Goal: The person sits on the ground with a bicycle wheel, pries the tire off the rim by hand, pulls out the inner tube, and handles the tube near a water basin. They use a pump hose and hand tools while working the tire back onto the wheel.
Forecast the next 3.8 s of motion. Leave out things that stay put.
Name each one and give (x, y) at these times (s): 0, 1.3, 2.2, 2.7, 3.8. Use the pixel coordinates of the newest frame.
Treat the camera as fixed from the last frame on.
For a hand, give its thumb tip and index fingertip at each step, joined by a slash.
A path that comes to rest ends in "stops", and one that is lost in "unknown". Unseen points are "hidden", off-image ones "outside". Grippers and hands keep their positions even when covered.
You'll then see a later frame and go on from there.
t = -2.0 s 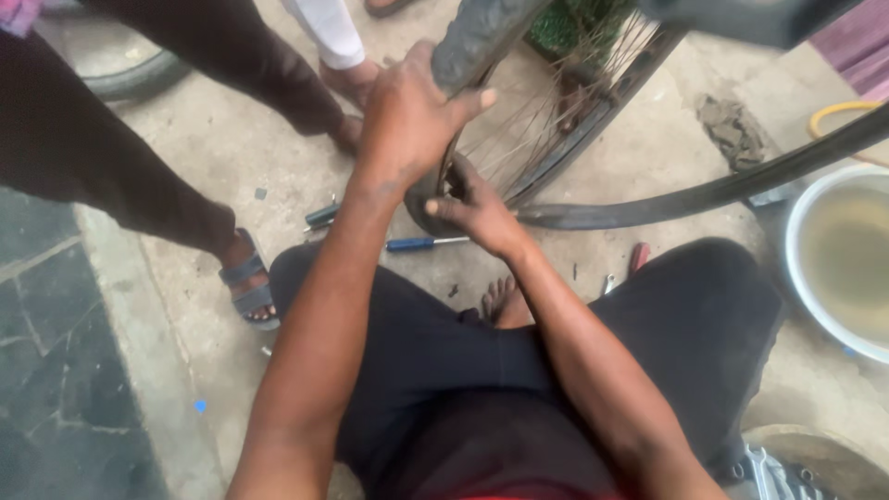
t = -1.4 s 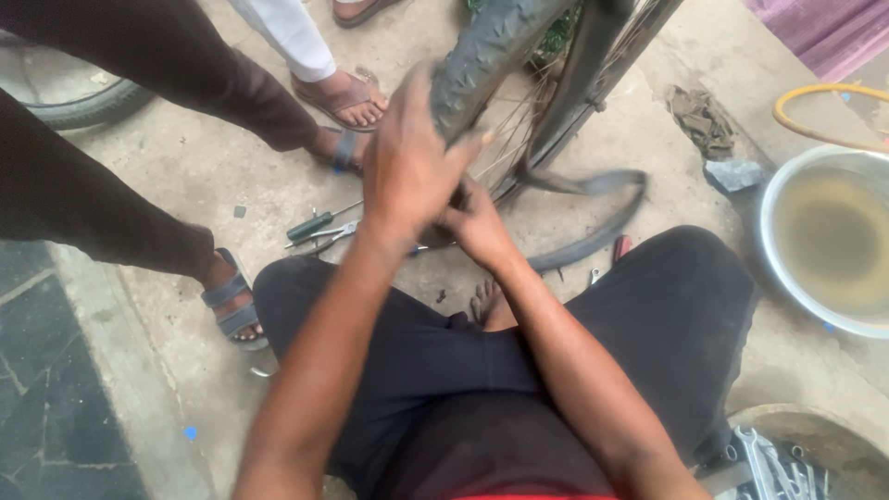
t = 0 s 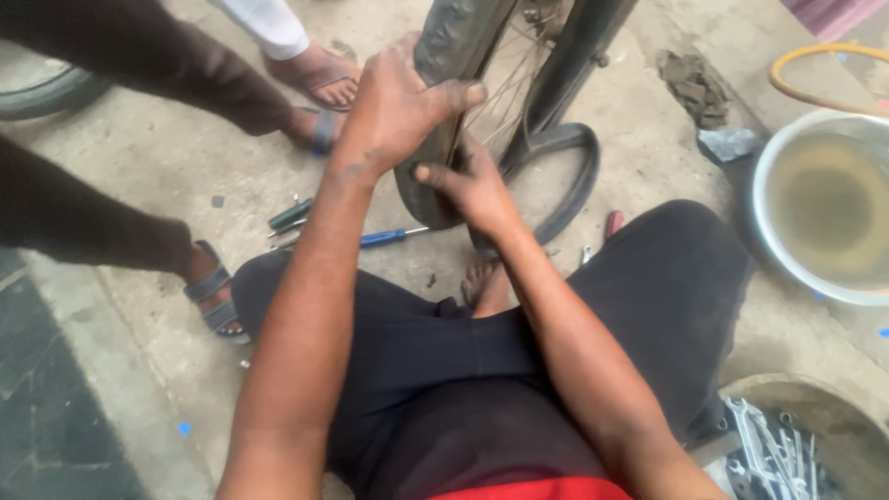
bicycle wheel with knobby tire: (500, 76) (540, 38) (541, 39) (546, 28) (538, 38)
left hand: (478, 94)/(450, 49) (468, 90)/(433, 48) (441, 98)/(415, 68) (449, 102)/(427, 71) (447, 98)/(420, 74)
right hand: (418, 172)/(424, 129) (441, 133)/(424, 130) (420, 138)/(404, 133) (433, 137)/(416, 135) (426, 142)/(413, 141)

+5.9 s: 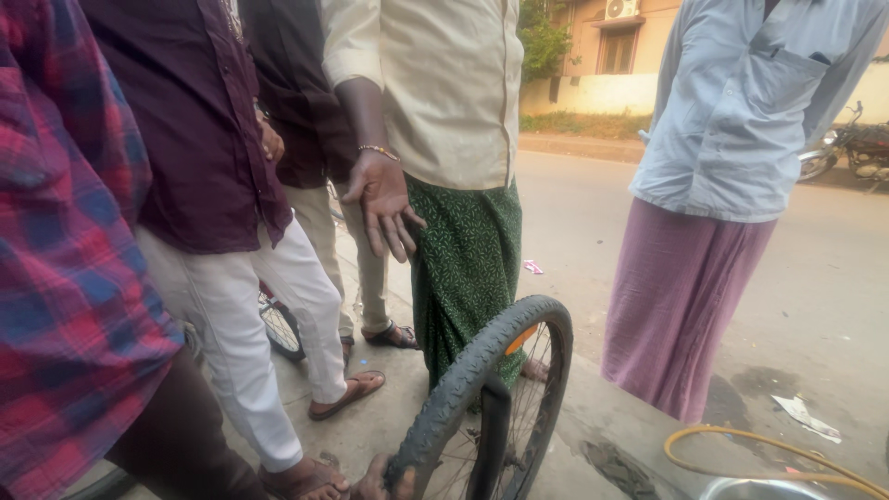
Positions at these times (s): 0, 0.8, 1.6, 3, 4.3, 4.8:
bicycle wheel with knobby tire: (486, 410) (514, 490) (525, 492) outside (576, 493) (565, 493)
left hand: (423, 466)/(405, 450) outside outside outside outside outside
right hand: (414, 478)/(400, 480) (506, 426)/(521, 381) (488, 380)/(499, 357) (500, 330)/(501, 294) (523, 378)/(516, 361) (516, 370)/(518, 356)

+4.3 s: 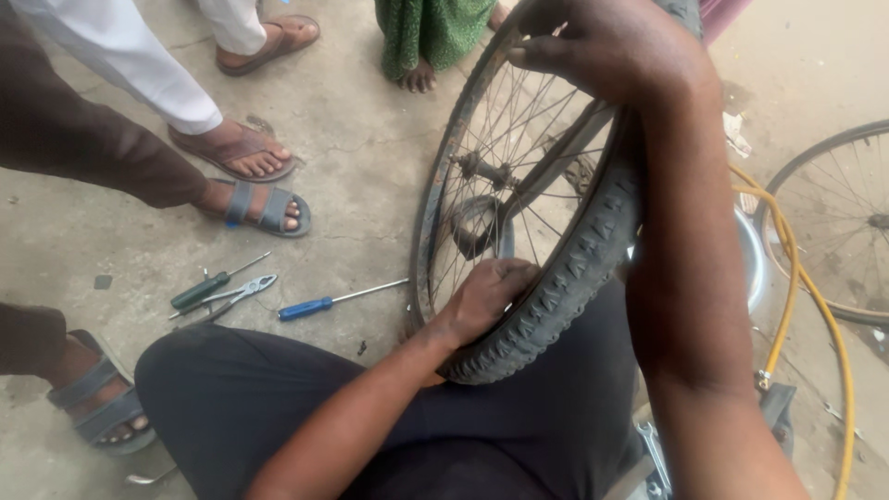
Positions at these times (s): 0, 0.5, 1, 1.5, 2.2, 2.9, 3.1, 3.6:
bicycle wheel with knobby tire: (535, 181) (527, 180) (511, 184) (495, 184) (454, 182) (486, 185) (487, 181) (510, 182)
left hand: (527, 261)/(526, 285) (524, 288)/(536, 291) (469, 261)/(509, 270) (451, 260)/(490, 267) (411, 259)/(439, 248) (452, 269)/(470, 273) (459, 260)/(485, 271) (470, 260)/(503, 272)
right hand: (517, 53)/(511, 29) (512, 41)/(514, 22) (470, 63)/(489, 49) (444, 70)/(465, 45) (373, 36)/outside (429, 79)/(444, 37) (434, 81)/(445, 48) (469, 54)/(492, 34)

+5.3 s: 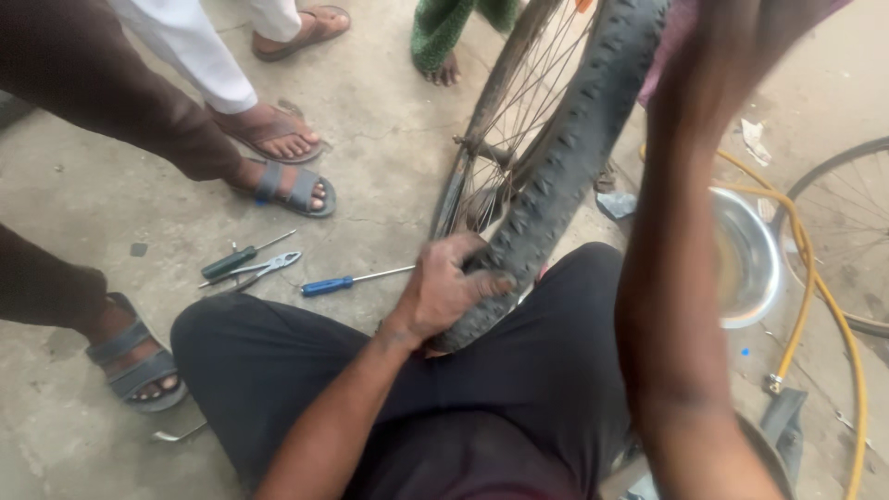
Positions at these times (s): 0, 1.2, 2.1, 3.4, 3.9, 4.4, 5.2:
bicycle wheel with knobby tire: (535, 153) (468, 113) (443, 97) hidden hidden hidden (487, 116)
black rubber inner tube: (493, 201) (483, 206) (473, 244) (565, 189) (530, 221) stops
small black-handled tire lever: hidden (465, 315) (465, 315) (465, 315) (465, 315) (465, 315) (435, 282)
left hand: (518, 289)/(502, 258) (386, 150)/(392, 168) (376, 147)/(373, 143) unknown
right hand: (732, 28)/outside (491, 101)/(506, 84) (423, 166)/(410, 141) (690, 107)/(675, 115) (481, 285)/(486, 261) (448, 290)/(462, 270) (444, 297)/(448, 296)

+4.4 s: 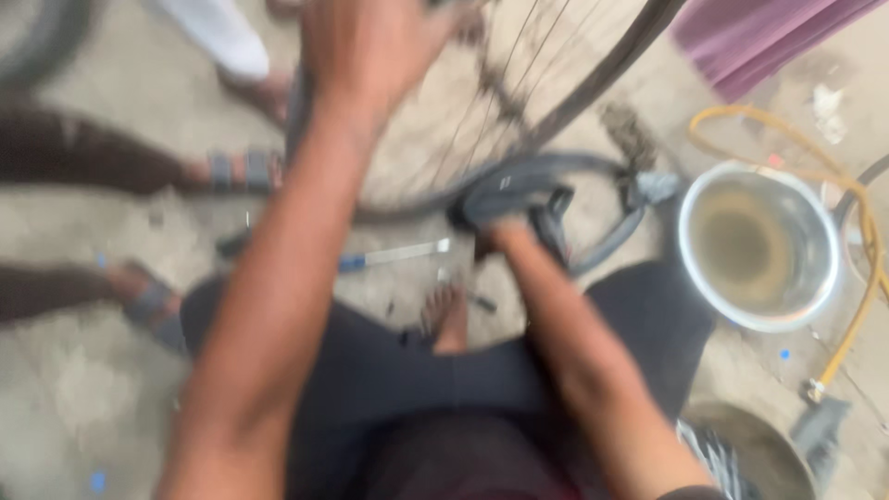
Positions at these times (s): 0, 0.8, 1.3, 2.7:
bicycle wheel with knobby tire: hidden (511, 88) (467, 76) (488, 99)
small black-handled tire lever: (481, 300) (451, 260) (419, 223) (552, 44)
right hand: (466, 267)/(482, 248) (462, 273)/(467, 272) (435, 221)/(445, 214) (539, 62)/(541, 42)

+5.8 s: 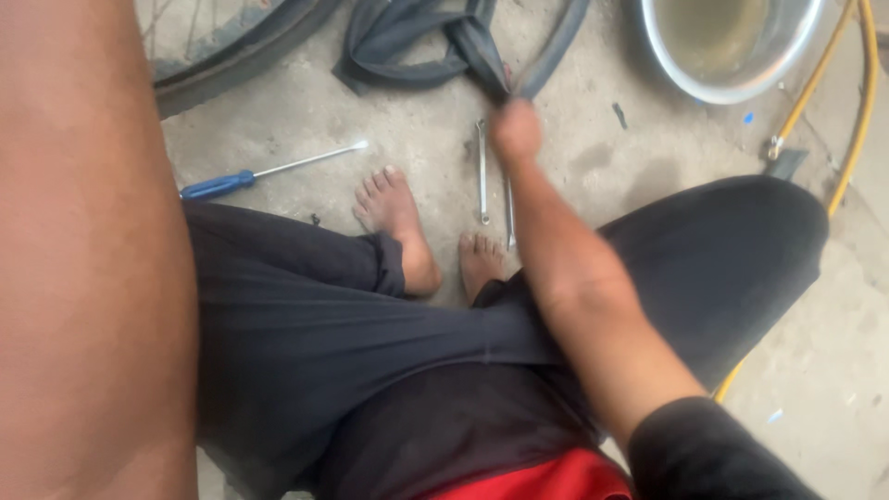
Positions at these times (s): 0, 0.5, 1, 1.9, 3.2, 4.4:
long silver wrench: (510, 211) (517, 178) (502, 151) (463, 80) (642, 28) hidden
flat dark metal bar: hidden hidden hidden hidden (543, 318) outside
right hand: (482, 98)/(497, 104) (511, 135)/(512, 142) (405, 14)/(390, 23) (455, 10)/(456, 8) (613, 87)/(631, 82) outside

